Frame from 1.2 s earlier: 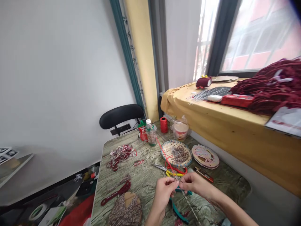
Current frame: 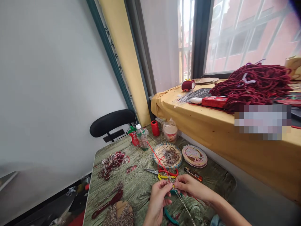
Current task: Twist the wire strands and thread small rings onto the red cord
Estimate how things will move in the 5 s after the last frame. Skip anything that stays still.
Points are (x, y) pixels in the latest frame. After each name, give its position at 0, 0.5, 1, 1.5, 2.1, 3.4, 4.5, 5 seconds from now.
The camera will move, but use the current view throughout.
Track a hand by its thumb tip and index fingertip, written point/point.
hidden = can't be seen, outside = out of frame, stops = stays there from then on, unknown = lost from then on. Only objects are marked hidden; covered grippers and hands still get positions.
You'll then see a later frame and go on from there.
speckled yarn strand: (173, 183) (170, 188) (169, 193) (166, 198) (167, 200) (166, 197) (164, 192) (163, 191)
left hand: (171, 182)/(171, 184) (170, 186)/(172, 186) (171, 190)/(171, 189) (170, 196)/(168, 198) (168, 196)/(170, 197) (166, 197)/(166, 200) (129, 206)/(132, 206) (116, 213)/(117, 213)
right hand: (172, 184)/(178, 191) (172, 186)/(177, 193) (172, 199)/(178, 203) (170, 200)/(178, 207) (171, 203)/(176, 209) (172, 196)/(178, 204) unknown

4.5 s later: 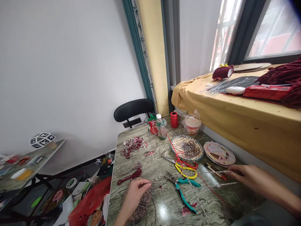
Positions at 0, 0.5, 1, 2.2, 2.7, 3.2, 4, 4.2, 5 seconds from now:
speckled yarn strand: (189, 180) (187, 178) (152, 207) (150, 187) (144, 182) (151, 183) (185, 175) (187, 180) (189, 179)
left hand: (151, 183)/(153, 184) (139, 186)/(139, 186) (141, 192)/(140, 191) (141, 177)/(144, 173) (141, 176)/(145, 171) (148, 179)/(151, 175) (169, 175)/(170, 172) (184, 175)/(186, 179) (186, 178)/(187, 181)

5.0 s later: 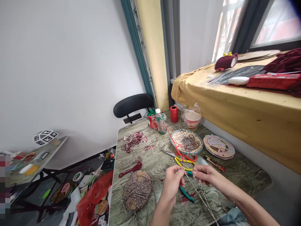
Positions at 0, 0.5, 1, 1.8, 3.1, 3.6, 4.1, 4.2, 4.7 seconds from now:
speckled yarn strand: (188, 171) (194, 176) (191, 177) (191, 176) (190, 177) (191, 181) (194, 184) stops
left hand: (184, 170)/(186, 173) (194, 177)/(194, 180) (193, 181)/(190, 181) (190, 174)/(189, 176) (187, 174)/(187, 179) (180, 181)/(182, 186) (165, 198)/(164, 201) (158, 187)/(158, 191) (150, 181)/(150, 184)

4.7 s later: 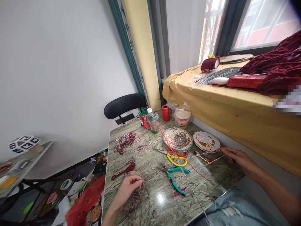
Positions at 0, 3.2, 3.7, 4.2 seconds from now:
speckled yarn strand: (185, 176) (181, 173) (178, 169) (180, 163)
left hand: (143, 179)/(144, 182) (166, 178)/(170, 177) (167, 170)/(170, 168) (173, 164)/(175, 163)

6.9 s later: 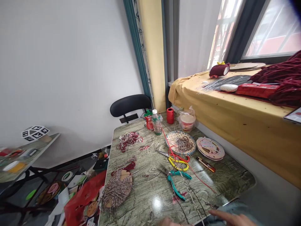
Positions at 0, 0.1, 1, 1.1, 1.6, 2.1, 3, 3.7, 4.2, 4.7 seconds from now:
speckled yarn strand: (189, 191) (189, 191) (189, 191) (189, 191) (181, 171) (182, 171) (175, 147) (174, 147) (176, 143) (179, 139)
teal-handled pliers: (174, 179) (174, 179) (161, 169) (162, 168) (155, 169) (161, 165) stops
yellow-handled scissors: (174, 160) (174, 160) (174, 164) (173, 166) (175, 174) (173, 171) stops
red-handled scissors: (179, 157) (179, 157) (179, 161) (179, 163) (178, 163) (179, 166) stops

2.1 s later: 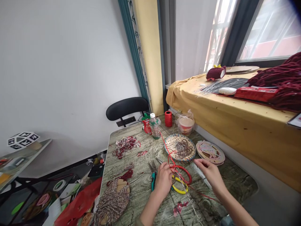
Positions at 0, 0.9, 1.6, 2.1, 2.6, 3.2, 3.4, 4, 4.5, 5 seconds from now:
speckled yarn strand: (183, 180) (175, 153) (174, 153) (176, 149) (179, 145) (180, 138) (181, 138) (181, 137) (170, 146) (161, 149)
left hand: (171, 174)/(178, 172) (163, 158)/(163, 160) (161, 161)/(161, 163) (164, 155)/(163, 156) (168, 143)/(170, 141) (173, 136)/(174, 136) (175, 136)/(177, 137) unknown
right hand: (195, 160)/(193, 163) (188, 145)/(189, 147) (187, 145)/(188, 146) (189, 144)/(191, 146) (187, 146)/(188, 147) (189, 138)/(187, 138) (189, 138)/(187, 138) (190, 139)/(187, 139) (173, 148)/(173, 146) (162, 149)/(164, 151)

